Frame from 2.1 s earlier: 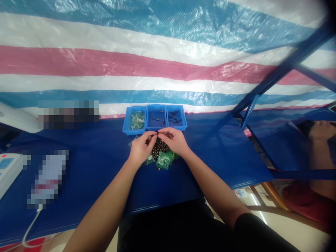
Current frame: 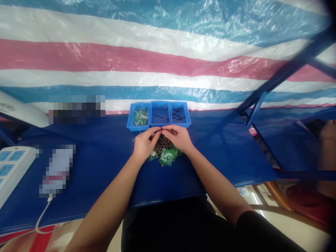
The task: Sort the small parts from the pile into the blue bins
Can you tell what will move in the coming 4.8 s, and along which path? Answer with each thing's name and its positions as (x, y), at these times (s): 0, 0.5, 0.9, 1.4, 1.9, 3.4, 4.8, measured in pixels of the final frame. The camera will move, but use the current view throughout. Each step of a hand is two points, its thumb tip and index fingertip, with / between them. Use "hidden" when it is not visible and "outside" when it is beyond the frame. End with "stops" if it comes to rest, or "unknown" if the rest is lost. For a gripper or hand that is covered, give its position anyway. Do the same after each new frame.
left hand: (159, 134)/(159, 128) (159, 134)/(160, 131) (159, 134)/(160, 130) (159, 133)/(159, 130) (145, 128)/(147, 125) (147, 127)/(146, 124) (159, 134)/(159, 131)

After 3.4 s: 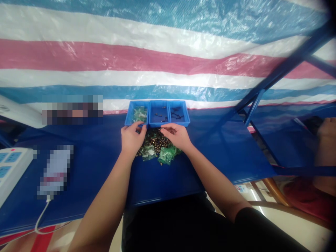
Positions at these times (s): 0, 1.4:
left hand: (146, 126)/(144, 123) (157, 133)/(158, 130)

